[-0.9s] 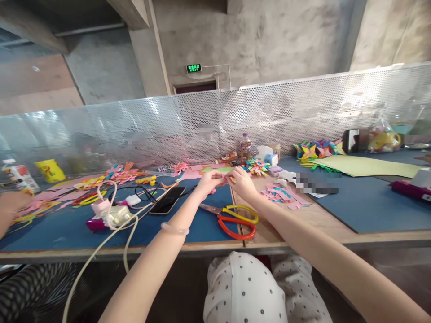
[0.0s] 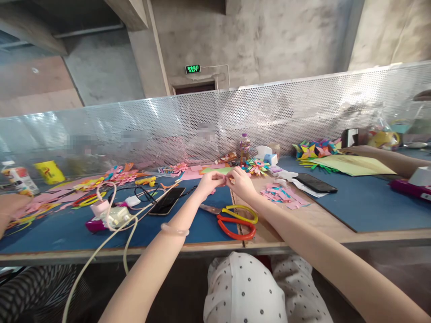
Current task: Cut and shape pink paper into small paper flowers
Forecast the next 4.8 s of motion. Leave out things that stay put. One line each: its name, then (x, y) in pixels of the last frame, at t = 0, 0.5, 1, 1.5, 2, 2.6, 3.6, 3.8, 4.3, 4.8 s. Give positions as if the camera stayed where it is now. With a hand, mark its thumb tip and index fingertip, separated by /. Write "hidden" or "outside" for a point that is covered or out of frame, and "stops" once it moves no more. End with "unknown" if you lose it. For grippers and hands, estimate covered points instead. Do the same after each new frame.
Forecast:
left hand: (227, 180)/(225, 178) (227, 180)/(225, 178) (227, 180)/(225, 178) (227, 180)/(224, 179) (225, 173)/(230, 182) (225, 174)/(229, 179) (230, 181)/(230, 187) (229, 180)/(230, 186) (230, 182)/(230, 188) (227, 178)/(229, 183)

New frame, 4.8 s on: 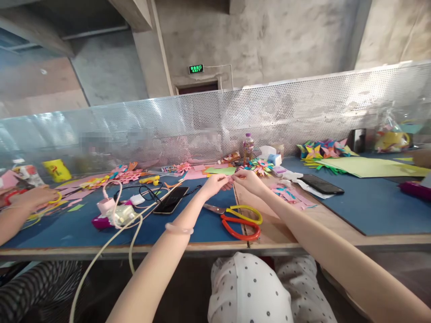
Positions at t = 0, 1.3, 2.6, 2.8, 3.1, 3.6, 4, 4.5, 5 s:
left hand: (231, 178)/(233, 183) (233, 182)/(235, 186) (234, 184)/(236, 187) (234, 184)/(236, 188) (233, 184)/(235, 188) (231, 181)/(234, 186) (231, 181)/(233, 186) (234, 185)/(234, 189) (209, 169)/(213, 177)

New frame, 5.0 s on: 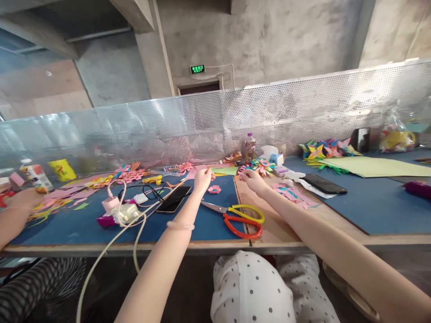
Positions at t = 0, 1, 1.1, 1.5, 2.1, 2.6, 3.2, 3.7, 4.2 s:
pink and blue paper flower: (214, 189) (214, 189) (214, 189) (217, 190) (226, 187) (225, 194) stops
small folded pink paper piece: hidden hidden hidden hidden (238, 177) (231, 181) stops
left hand: (211, 169)/(215, 176) (213, 186)/(212, 190) (213, 187)/(212, 190) (214, 187)/(215, 184) (224, 183)/(226, 178) (231, 181)/(231, 182) (231, 178)/(230, 178) stops
right hand: (239, 172)/(243, 179) (244, 166)/(246, 174) (244, 167)/(246, 175) (241, 171)/(239, 174) (240, 172)/(238, 176) (234, 181)/(233, 186) (237, 179)/(234, 179) (231, 177)/(227, 177) (232, 178)/(229, 178)

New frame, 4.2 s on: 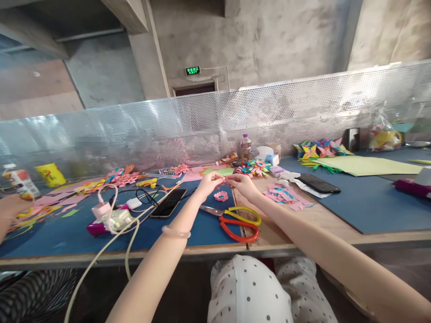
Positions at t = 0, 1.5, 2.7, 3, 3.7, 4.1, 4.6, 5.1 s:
left hand: (225, 178)/(224, 180) (227, 179)/(226, 179) (225, 181)/(224, 178) (224, 179)/(223, 177) (228, 181)/(225, 179) (228, 183)/(227, 183) (230, 187)/(226, 187) (227, 183)/(225, 179)

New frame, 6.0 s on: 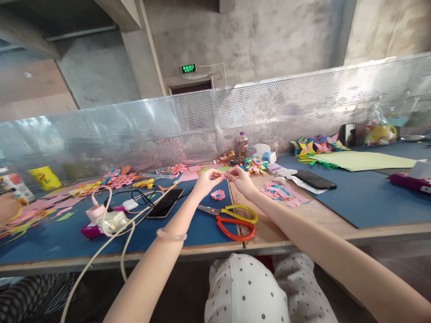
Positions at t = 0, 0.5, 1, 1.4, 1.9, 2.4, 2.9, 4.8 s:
small folded pink paper piece: (225, 174) (226, 172) (226, 173) (224, 171) (223, 175) (222, 179) (213, 172) (221, 170)
scissors with red and yellow handles: (230, 217) (230, 217) (230, 217) (230, 217) (230, 217) (230, 217) (228, 220) (265, 192)
left hand: (225, 178)/(223, 175) (225, 179)/(224, 173) (224, 177)/(223, 176) (222, 175)/(219, 174) (222, 176)/(217, 175) (219, 175)/(215, 172) (213, 172)/(210, 171) (222, 170)/(217, 169)
right hand: (226, 174)/(228, 174) (230, 173)/(230, 174) (231, 172)/(230, 172) (228, 169)/(229, 170) (226, 173)/(229, 174) (223, 178)/(226, 178) (219, 208)/(231, 209) (253, 191)/(263, 201)

